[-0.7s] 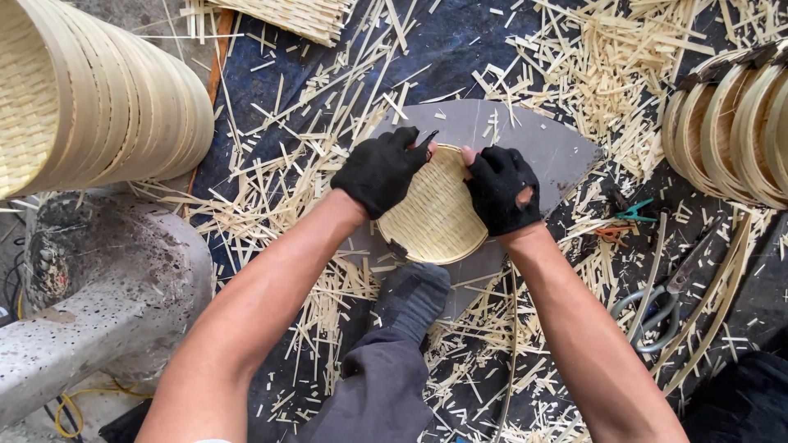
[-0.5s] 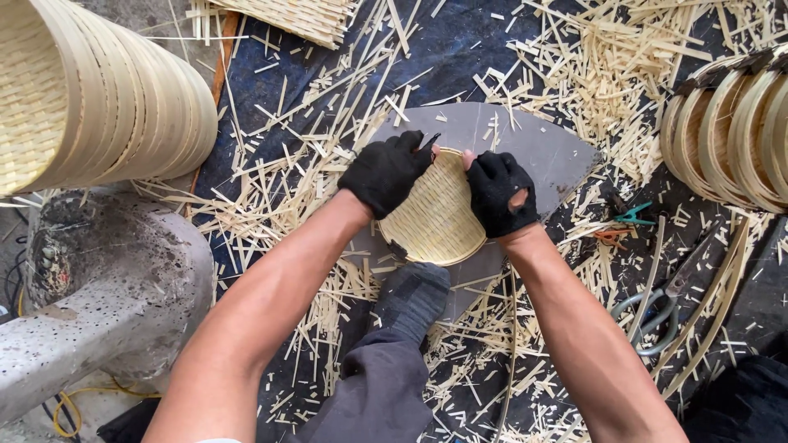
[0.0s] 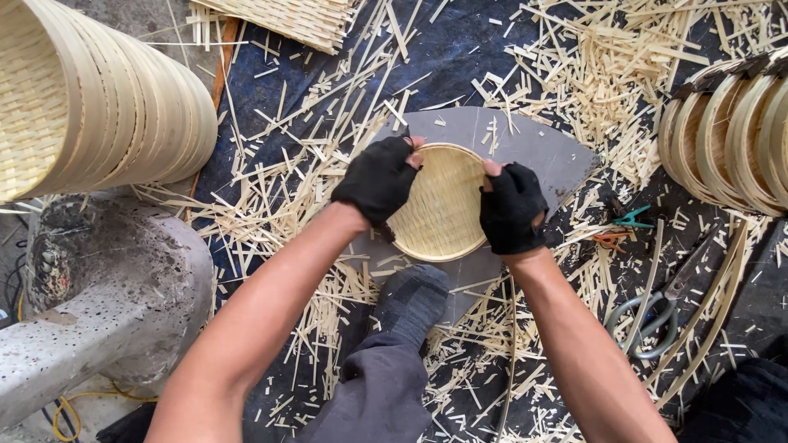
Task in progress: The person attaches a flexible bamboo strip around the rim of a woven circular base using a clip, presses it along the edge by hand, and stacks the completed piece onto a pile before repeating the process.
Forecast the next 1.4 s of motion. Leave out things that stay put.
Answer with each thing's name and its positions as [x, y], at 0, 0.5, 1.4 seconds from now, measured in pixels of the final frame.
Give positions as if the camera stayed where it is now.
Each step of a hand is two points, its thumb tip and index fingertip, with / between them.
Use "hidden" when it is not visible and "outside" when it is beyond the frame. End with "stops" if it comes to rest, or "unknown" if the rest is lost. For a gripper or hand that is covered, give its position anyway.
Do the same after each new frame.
round woven bamboo base with rim: [441, 203] [446, 220] [439, 216]
left hand: [418, 156]/[419, 147] [435, 169]/[437, 163] [417, 171]/[408, 166]
right hand: [485, 182]/[481, 162] [473, 173]/[468, 168] [477, 177]/[458, 153]

